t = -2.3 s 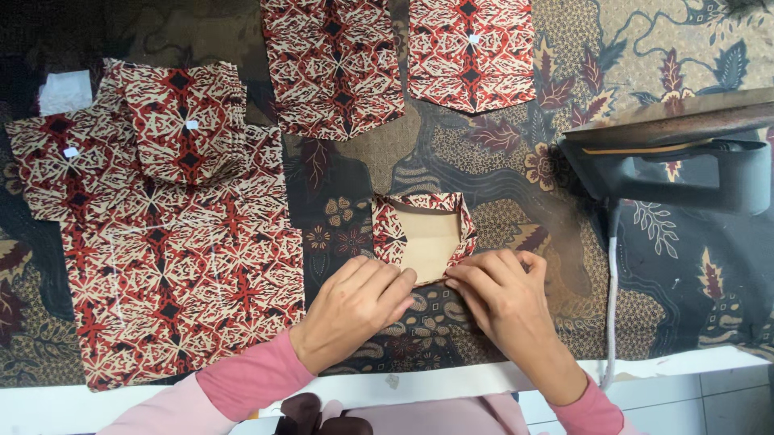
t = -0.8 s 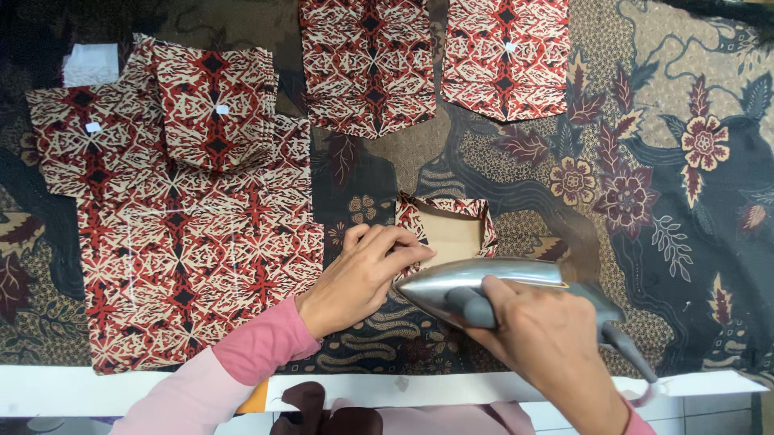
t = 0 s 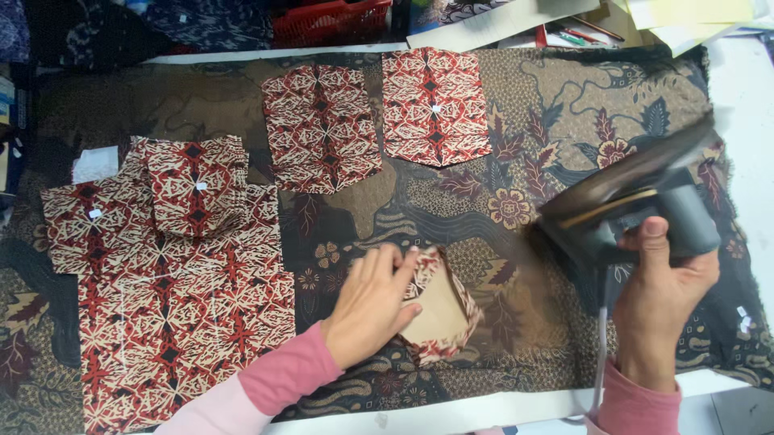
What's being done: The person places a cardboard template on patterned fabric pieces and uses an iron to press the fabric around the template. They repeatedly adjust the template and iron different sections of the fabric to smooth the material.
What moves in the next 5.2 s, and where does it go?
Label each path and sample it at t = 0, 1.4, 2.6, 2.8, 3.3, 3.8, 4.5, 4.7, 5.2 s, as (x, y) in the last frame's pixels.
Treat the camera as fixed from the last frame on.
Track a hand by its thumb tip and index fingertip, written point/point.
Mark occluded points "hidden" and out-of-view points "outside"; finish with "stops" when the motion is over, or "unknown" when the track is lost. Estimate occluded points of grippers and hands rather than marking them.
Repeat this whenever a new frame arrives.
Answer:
grey clothes iron: (629, 199) (637, 185) (637, 185) (637, 185) (637, 185) (533, 287) (469, 269) (470, 271) (474, 263)
tan cardboard pocket template: (435, 308) (313, 280) (294, 262) stops
red patterned fabric pocket piece: (438, 304) (418, 310) (429, 314) (431, 315) (426, 315) stops
left hand: (414, 307)/(410, 250) (337, 250)/(329, 211) (426, 289)/(449, 274) (433, 293)/(455, 272) (434, 307)/(451, 284) (426, 304)/(444, 280) (370, 332)/(367, 296) (377, 336)/(375, 289) (401, 346)/(392, 293)
right hand: (634, 213)/(641, 214) (441, 263)/(447, 250) (492, 284)/(491, 271) (478, 291)/(473, 272) (592, 246)/(649, 248) (501, 286)/(538, 273) (446, 294)/(472, 262) (443, 290)/(470, 261) (459, 274)/(492, 258)

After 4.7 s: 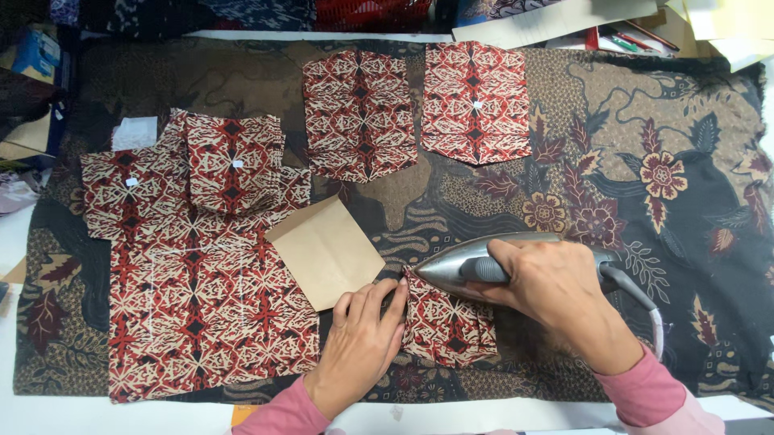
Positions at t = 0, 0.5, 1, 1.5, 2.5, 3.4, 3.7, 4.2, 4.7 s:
grey clothes iron: (508, 268) (514, 260) (486, 265) (503, 244) (667, 186) stops
red patterned fabric pocket piece: (447, 317) (450, 318) (456, 322) (450, 312) (424, 331) (354, 298) (229, 169) (221, 146) (227, 152)
left hand: (400, 330)/(402, 282) (423, 342)/(419, 288) (422, 348)/(431, 322) (470, 316)/(476, 301) (387, 308)/(393, 298) (310, 297)/(305, 261) (170, 147)/(156, 114) (177, 115)/(158, 88) (264, 156)/(259, 109)
right hand: (472, 289)/(502, 263) (489, 275)/(526, 261) (447, 294)/(475, 269) (476, 255)/(504, 231) (521, 273)/(525, 256) (393, 260)/(384, 239) (262, 128)/(271, 103) (249, 162)/(279, 93) (301, 164)/(312, 133)

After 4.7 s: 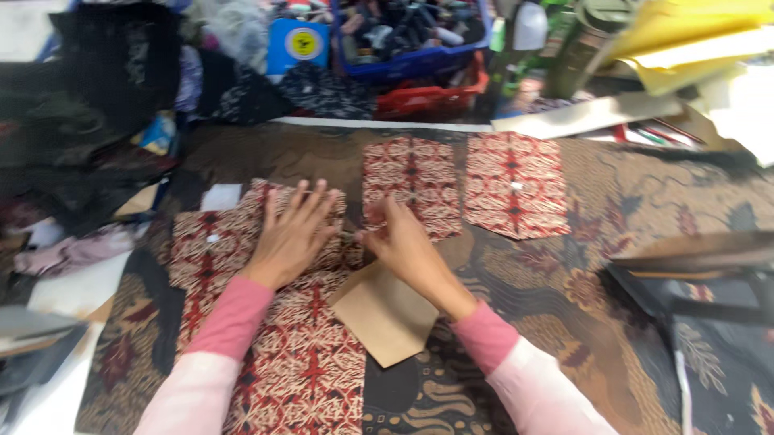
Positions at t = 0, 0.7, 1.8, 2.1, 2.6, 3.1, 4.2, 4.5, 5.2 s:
tan cardboard pocket template: (385, 314) (385, 309) (388, 310) (372, 300) (476, 345) (493, 386) stops
red patterned fabric pocket piece: (302, 224) (314, 238) stops
red patterned fabric pocket piece: (515, 185) (514, 184) (557, 225) (492, 321) (492, 353) stops
left hand: (333, 229)/(333, 190) (420, 362)/(411, 327) (398, 370)/(410, 331) (380, 356)/(397, 321) (479, 426)/(494, 388) (471, 416)/(456, 340) outside/(450, 345) stops
right hand: (365, 237)/(376, 212) (523, 227)/(526, 226) (585, 295)/(598, 243) (514, 392)/(511, 361) (503, 430)/(511, 416) (509, 368)/(510, 325) (521, 416)/(534, 343) (523, 414)/(537, 343) (522, 410)/(519, 361)

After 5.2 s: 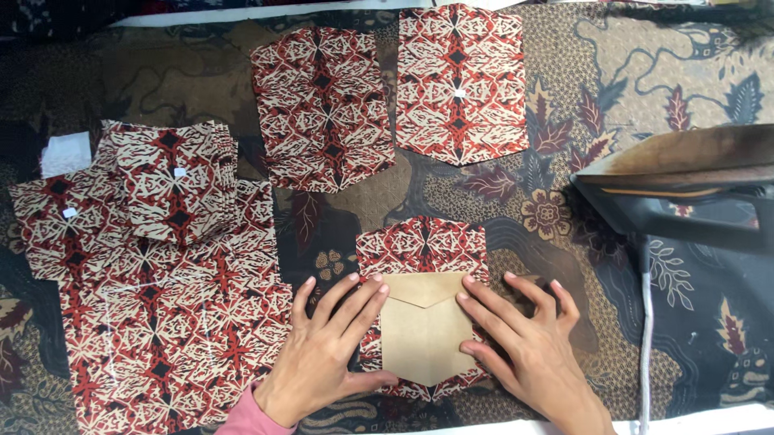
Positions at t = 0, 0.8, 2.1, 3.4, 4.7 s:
left hand: (394, 382)/(383, 288) (397, 379)/(380, 287) (397, 380)/(379, 288) (393, 371)/(380, 281) (393, 364)/(379, 276)
right hand: (463, 348)/(462, 298) (463, 343)/(463, 289) (461, 342)/(463, 287) (460, 340)/(470, 274) (477, 338)/(479, 270)

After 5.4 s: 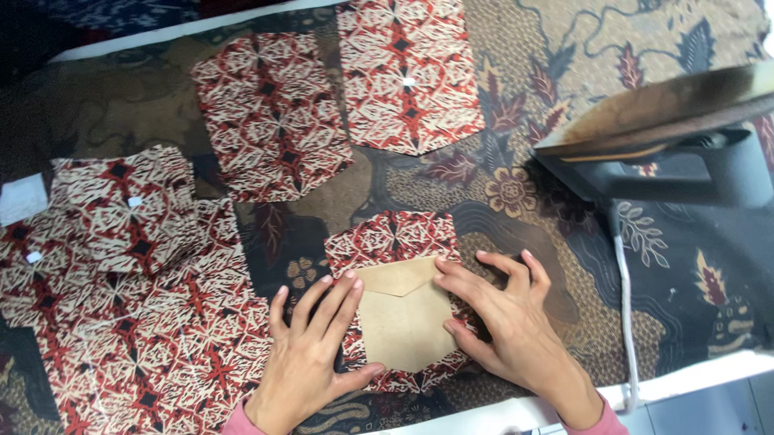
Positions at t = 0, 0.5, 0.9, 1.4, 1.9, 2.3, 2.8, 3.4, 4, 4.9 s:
grey clothes iron: (659, 143) (659, 143) (659, 143) (659, 143) (659, 143) (659, 143) (516, 235) (555, 220) (683, 139) (683, 139)
left hand: (382, 371)/(355, 283) (388, 375)/(357, 284) (383, 354)/(398, 313) (391, 317)/(405, 257) (384, 350)/(404, 256) (389, 347)/(403, 254) (393, 343)/(406, 254) (392, 343)/(400, 258) (397, 342)/(401, 261) (378, 238)/(382, 222)
right hand: (447, 327)/(438, 278) (450, 331)/(437, 287) (455, 330)/(433, 297) (447, 323)/(432, 301) (435, 244)/(430, 227) (622, 223)/(701, 220) (467, 247)/(510, 217) (542, 214)/(551, 181) (452, 271)/(431, 235) (413, 268)/(398, 231)

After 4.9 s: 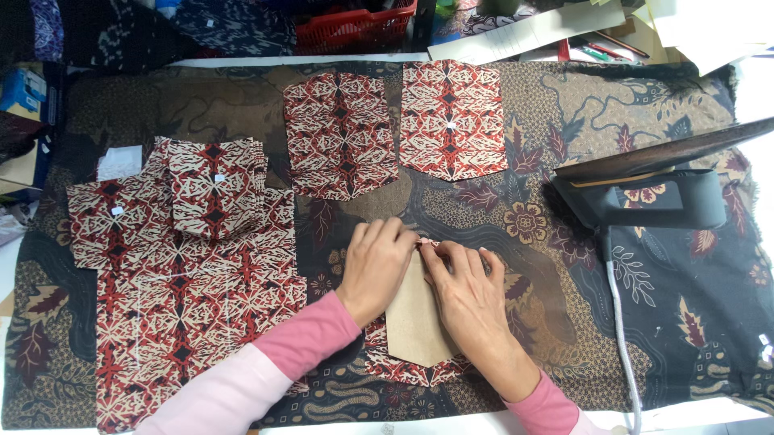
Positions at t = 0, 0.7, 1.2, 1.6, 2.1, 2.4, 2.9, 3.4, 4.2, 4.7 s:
grey clothes iron: (653, 181) (653, 181) (500, 239) (453, 238) (560, 213) (637, 178) (637, 178) (637, 178) (637, 178) (507, 282)
tan cardboard pocket template: (423, 308) (425, 307) (427, 310) (425, 313) (426, 311) (425, 312) (423, 315) (418, 327) (433, 322) (433, 327)
red patterned fabric pocket piece: (426, 309) (425, 311) (426, 313) (427, 315) (426, 312) (425, 313) (424, 315) (419, 324) (429, 320) (430, 324)
left hand: (407, 247)/(412, 235) (424, 285)/(416, 245) (424, 286)/(413, 255) (410, 333)/(399, 289) (412, 333)/(399, 291) (409, 336)/(397, 290) (409, 335)/(397, 289) (386, 274)/(389, 266) (392, 322)/(407, 285) (406, 334)/(409, 290)
right hand: (435, 274)/(426, 239) (645, 208)/(685, 198) (463, 248)/(493, 224) (420, 257)/(449, 231) (554, 210)/(560, 185) (622, 212)/(627, 209) (427, 253)/(424, 241) (431, 285)/(431, 277) (636, 212)/(684, 196) (473, 295)/(505, 274)

